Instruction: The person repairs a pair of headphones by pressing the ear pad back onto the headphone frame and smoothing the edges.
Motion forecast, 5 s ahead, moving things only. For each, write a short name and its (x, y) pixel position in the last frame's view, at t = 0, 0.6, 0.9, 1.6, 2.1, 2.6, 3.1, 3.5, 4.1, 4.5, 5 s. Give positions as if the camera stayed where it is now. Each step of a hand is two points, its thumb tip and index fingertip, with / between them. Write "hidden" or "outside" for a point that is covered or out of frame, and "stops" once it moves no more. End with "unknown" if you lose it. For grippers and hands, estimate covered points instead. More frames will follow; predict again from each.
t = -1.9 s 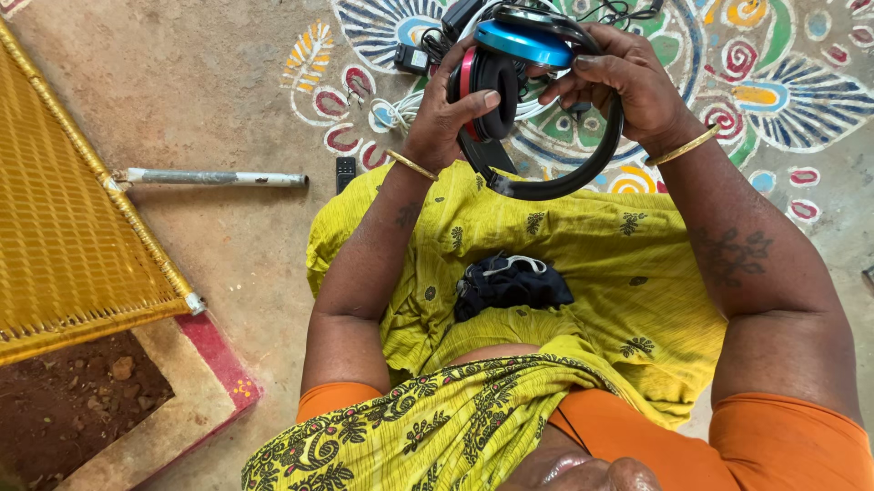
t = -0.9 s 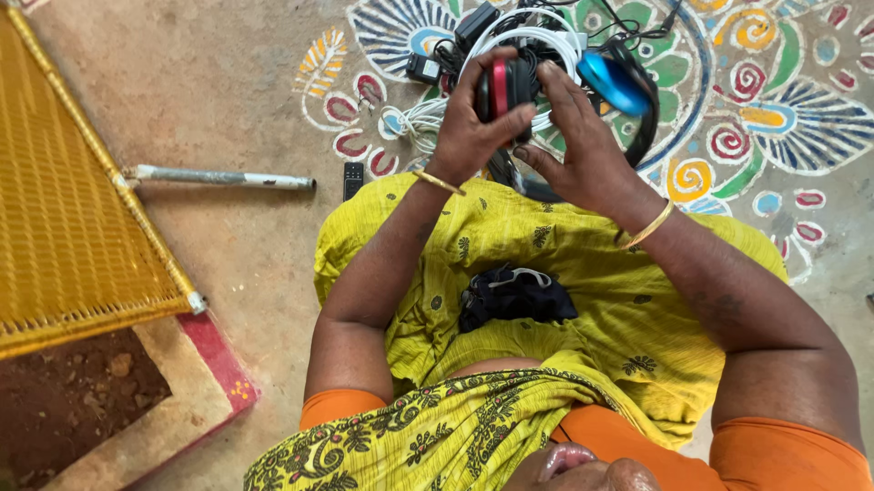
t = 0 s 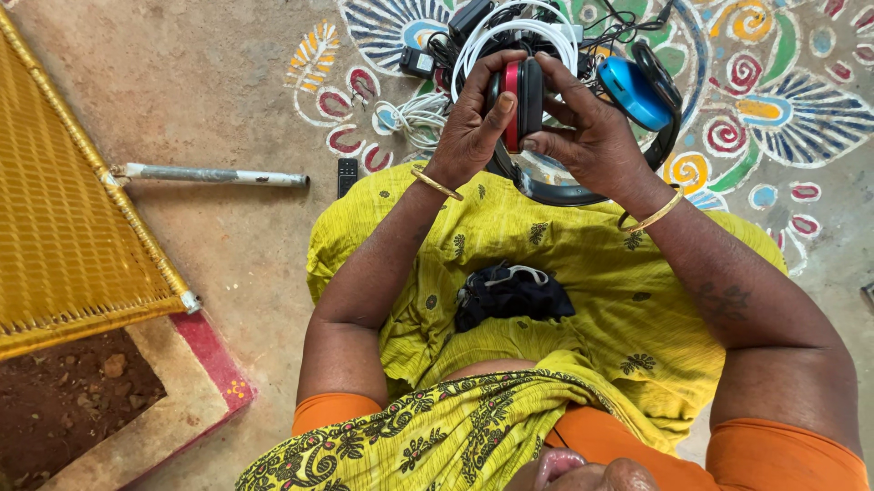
black ear pad: (533, 100) (531, 104) (536, 106) (538, 112) (540, 116) (543, 116) (546, 118) (544, 117) (545, 116) stops
left hand: (509, 100)/(520, 57) (510, 98)/(519, 59) (515, 104)/(520, 60) (520, 120)/(520, 70) (521, 119)/(521, 72) (526, 124)/(526, 74) (534, 127)/(529, 73) (534, 126)/(526, 74) (526, 160)/(531, 72) (537, 157)/(537, 69) (535, 155)/(528, 69)
right hand: (529, 147)/(543, 58) (522, 149)/(536, 66) (538, 132)/(538, 74) (536, 132)/(539, 84) (534, 141)/(541, 89) (535, 140)/(544, 91) (535, 142)/(547, 97) (537, 140)/(547, 94) (538, 142)/(552, 91) (543, 132)/(563, 90) (557, 121)/(560, 85)

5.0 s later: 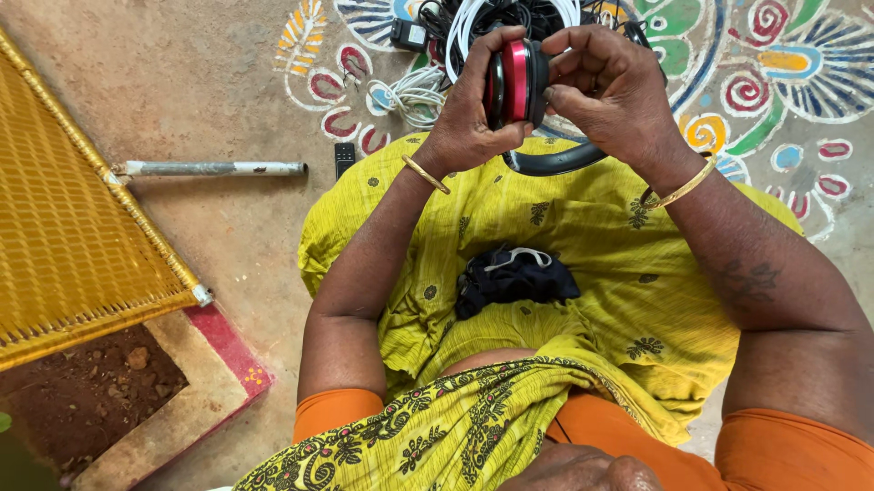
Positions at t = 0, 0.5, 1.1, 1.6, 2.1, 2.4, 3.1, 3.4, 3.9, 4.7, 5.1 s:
left hand: (527, 130)/(513, 36) (531, 132)/(519, 31) (533, 136)/(529, 35) (527, 138)/(530, 41) (529, 141)/(533, 46) (526, 141)/(530, 48) (524, 140)/(529, 48) (522, 138)/(528, 45) (523, 137)/(524, 43) (530, 126)/(526, 32) (527, 113)/(510, 23)
right hand: (547, 93)/(548, 51) (541, 97)/(551, 57) (540, 102)/(554, 63) (544, 110)/(550, 62) (542, 109)/(547, 61) (537, 115)/(540, 64) (530, 118)/(538, 63) (529, 111)/(537, 59) (528, 108)/(539, 57) (550, 83)/(548, 32) (545, 80)/(554, 46)

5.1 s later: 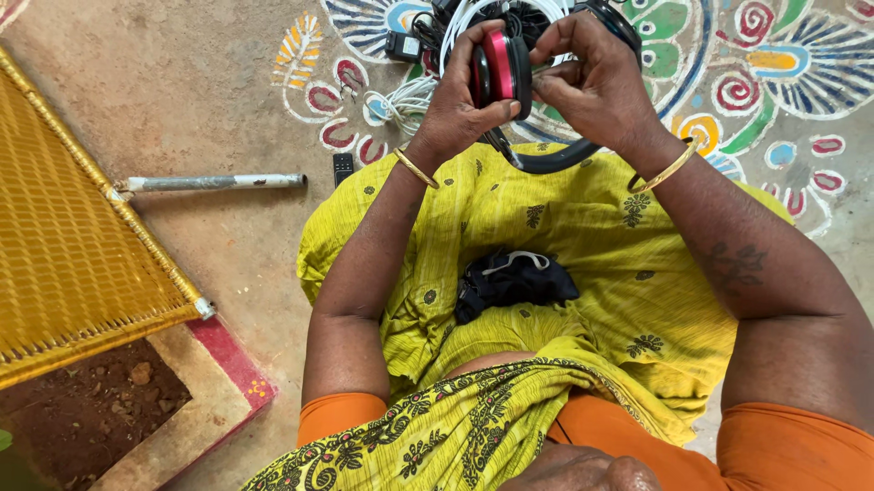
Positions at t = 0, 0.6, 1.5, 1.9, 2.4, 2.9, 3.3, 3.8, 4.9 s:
red and blue headphones with black band: (554, 85) (559, 85) (549, 129) (549, 148) (542, 147) (534, 165) (524, 181) (510, 173) (523, 130)
black ear pad: (520, 75) (524, 71) (522, 98) (525, 111) (520, 110) (517, 118) (515, 132) (516, 138) (533, 94)
left hand: (520, 114)/(500, 26) (520, 115)/(502, 26) (510, 139)/(523, 43) (503, 152)/(532, 57) (525, 155)/(531, 52) (499, 151)/(525, 72) (490, 168)/(513, 42) (488, 169)/(514, 39) (502, 102)/(500, 96)
right hand: (536, 80)/(543, 46) (530, 86)/(540, 63) (541, 84)/(543, 67) (538, 108)/(540, 84) (533, 104)/(542, 91) (530, 111)/(535, 85) (526, 143)/(504, 91) (529, 141)/(505, 98) (535, 99)/(528, 48)

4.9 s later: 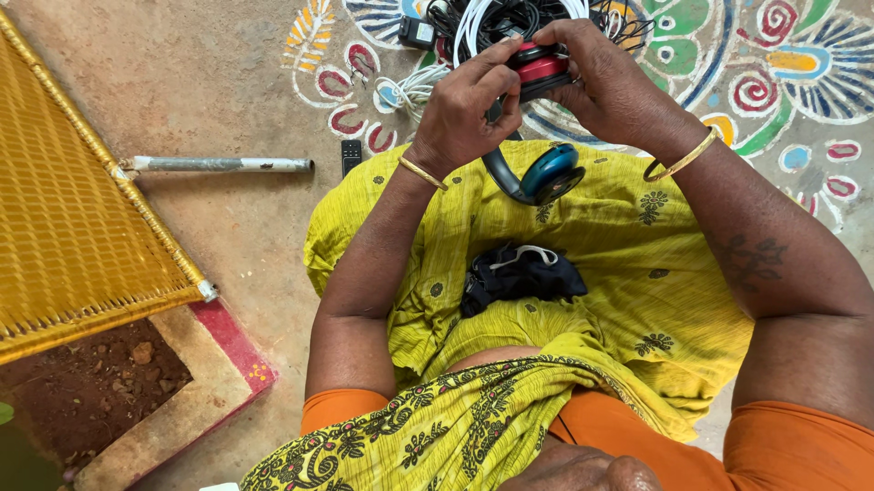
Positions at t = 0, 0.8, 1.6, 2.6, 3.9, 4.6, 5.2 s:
red and blue headphones with black band: (533, 123) (541, 137) (541, 138) (549, 150) (603, 55) stops
black ear pad: (544, 86) (544, 103) (540, 105) (538, 125) (536, 61) (548, 55) (549, 52)
left hand: (512, 93)/(510, 87) (509, 117)/(520, 56) (502, 117)/(513, 61) (508, 140)/(538, 43) (516, 78)/(513, 25) (532, 81)/(523, 31) (536, 75)/(520, 30)
right hand: (546, 91)/(541, 38) (549, 110)/(529, 60) (542, 115)/(525, 63) (541, 130)/(520, 87) (550, 81)/(540, 49) (553, 70)/(562, 37) (556, 56)/(564, 38)

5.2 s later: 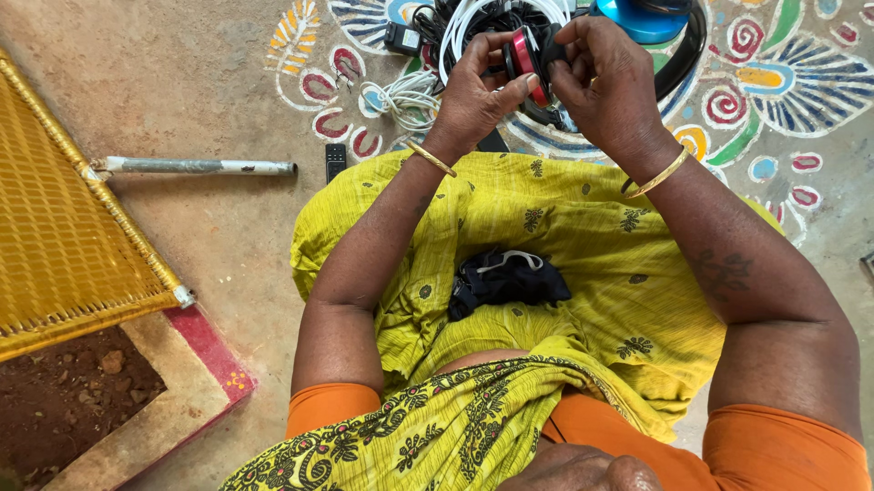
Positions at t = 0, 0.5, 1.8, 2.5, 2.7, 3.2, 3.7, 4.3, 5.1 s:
red and blue headphones with black band: (601, 60) (597, 60) (597, 63) (598, 62) (597, 63) (601, 66) (603, 70) (605, 74) (550, 63)
black ear pad: (550, 60) (548, 61) (543, 65) (542, 64) (541, 65) (543, 64) (539, 68) (534, 80) (524, 73)
left hand: (535, 83)/(520, 39) (534, 78)/(513, 44) (533, 83)/(513, 45) (532, 86)/(512, 46) (535, 90)/(514, 47) (536, 100)/(518, 41) (525, 103)/(517, 50) (521, 99)/(520, 57) (497, 73)/(517, 65)
right hand: (556, 65)/(566, 48) (549, 65)/(562, 51) (545, 69)/(558, 63) (546, 72)/(553, 42) (543, 74)/(552, 46) (542, 81)/(561, 63) (535, 88)/(552, 75) (542, 83)/(545, 74) (542, 84)/(527, 65)

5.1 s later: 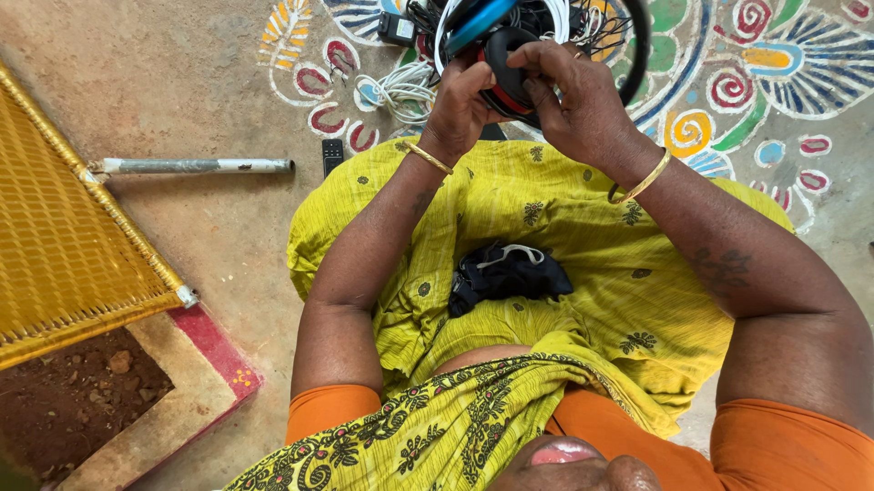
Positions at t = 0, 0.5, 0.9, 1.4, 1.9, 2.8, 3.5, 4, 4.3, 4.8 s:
black ear pad: (513, 67) (513, 63) (522, 61) (524, 63) (526, 63) (532, 69) (533, 71) (536, 71) (539, 75) (550, 69)
left hand: (487, 66)/(507, 57) (489, 66)/(506, 53) (504, 72)/(508, 48) (512, 77)/(506, 49) (511, 75)/(506, 53) (523, 85)/(507, 54) (524, 91)/(501, 48) (527, 93)/(503, 44) (532, 95)/(508, 41) (537, 95)/(512, 43)
right hand: (532, 78)/(516, 59) (525, 89)/(525, 51) (528, 79)/(534, 54) (530, 81)/(539, 54) (534, 81)/(538, 55) (535, 92)/(548, 52) (526, 101)/(547, 54) (534, 98)/(550, 56) (542, 85)/(545, 61) (547, 77)/(568, 53)

